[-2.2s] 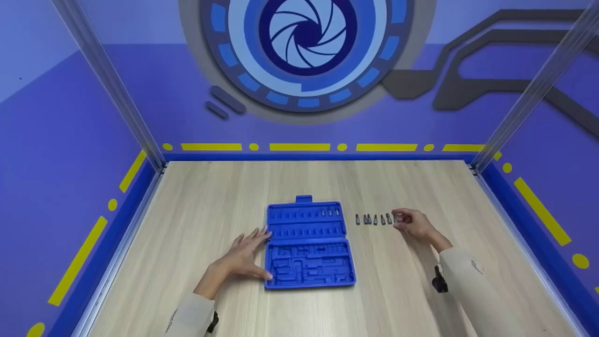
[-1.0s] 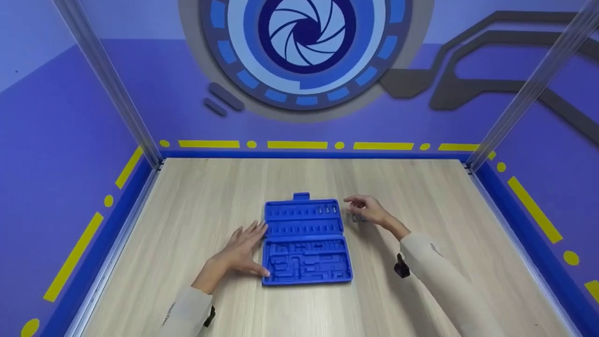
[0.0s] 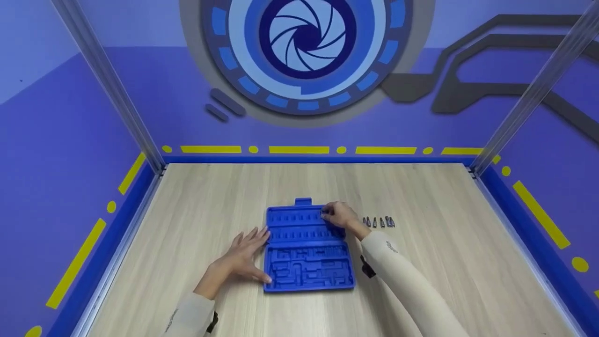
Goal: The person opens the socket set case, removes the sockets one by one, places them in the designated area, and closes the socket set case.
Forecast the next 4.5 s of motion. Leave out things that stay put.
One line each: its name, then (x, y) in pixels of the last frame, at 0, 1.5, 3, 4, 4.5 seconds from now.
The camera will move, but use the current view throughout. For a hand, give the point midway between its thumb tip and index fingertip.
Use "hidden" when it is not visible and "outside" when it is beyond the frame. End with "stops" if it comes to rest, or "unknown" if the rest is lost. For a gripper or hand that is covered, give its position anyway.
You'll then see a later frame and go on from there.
small metal bit socket: (324, 214) (340, 212) (389, 218) (407, 220) (399, 223)
right hand: (325, 216) (343, 211) (390, 220) (409, 223) (401, 226)

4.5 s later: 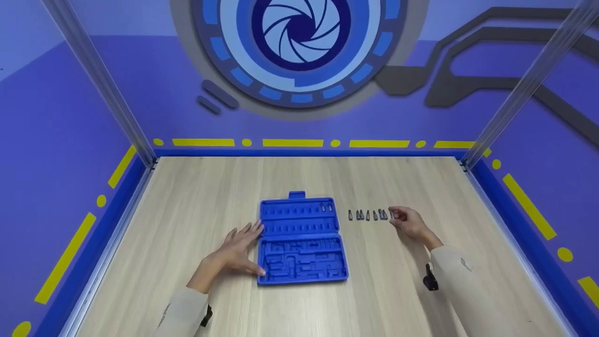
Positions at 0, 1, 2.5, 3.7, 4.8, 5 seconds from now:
small metal bit socket: (324, 208) (324, 208) (324, 207) (325, 206) (360, 200) (370, 201)
right hand: (393, 218) (383, 211) (328, 209) (328, 211) (362, 204) (371, 203)

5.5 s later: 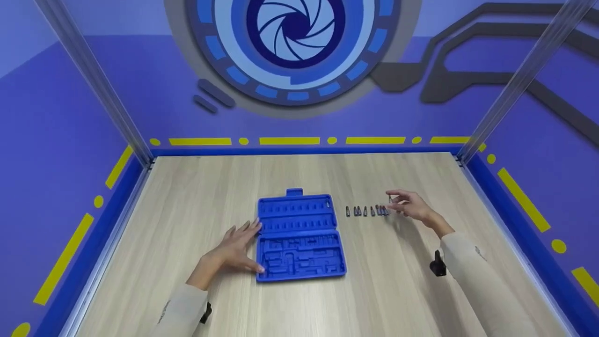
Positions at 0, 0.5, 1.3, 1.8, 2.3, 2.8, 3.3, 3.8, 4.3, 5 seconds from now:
small metal bit socket: (390, 198) (405, 204) (397, 212) (393, 210) stops
right hand: (391, 203) (406, 207) (396, 214) (395, 212) (394, 207) (373, 201) (350, 203) (334, 205) stops

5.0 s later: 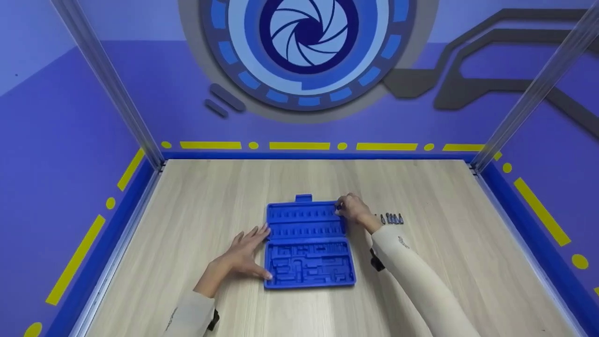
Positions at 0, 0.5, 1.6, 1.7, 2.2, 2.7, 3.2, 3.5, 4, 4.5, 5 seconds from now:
small metal bit socket: (339, 208) (338, 207) (348, 200) (352, 198) (377, 200) (395, 203) (412, 207) (415, 211) (410, 218) stops
right hand: (340, 213) (341, 214) (350, 204) (354, 203) (380, 204) (397, 206) (412, 211) (415, 215) (412, 221) stops

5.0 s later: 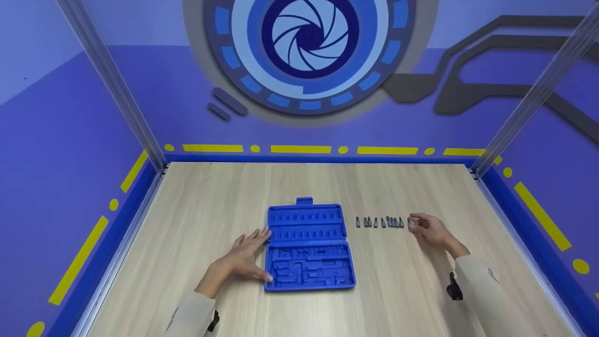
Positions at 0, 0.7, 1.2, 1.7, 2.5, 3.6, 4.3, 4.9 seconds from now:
blue plastic socket set case: (309, 246) (309, 246) (309, 246) (309, 246) (307, 245) (307, 228) (311, 237) (307, 231)
left hand: (275, 257) (275, 257) (274, 243) (273, 238) (272, 228) (275, 206) (278, 226) (280, 234)
right hand: (413, 225) (392, 220) (373, 223) (359, 223) (347, 223) (351, 201) (353, 220) (347, 237)

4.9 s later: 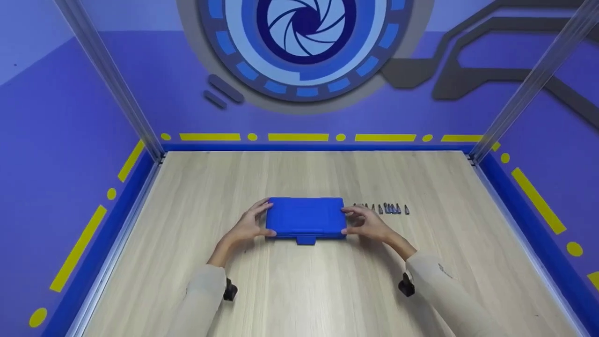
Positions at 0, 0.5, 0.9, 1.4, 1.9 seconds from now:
right hand: (345, 224) (341, 214) (316, 219) stops

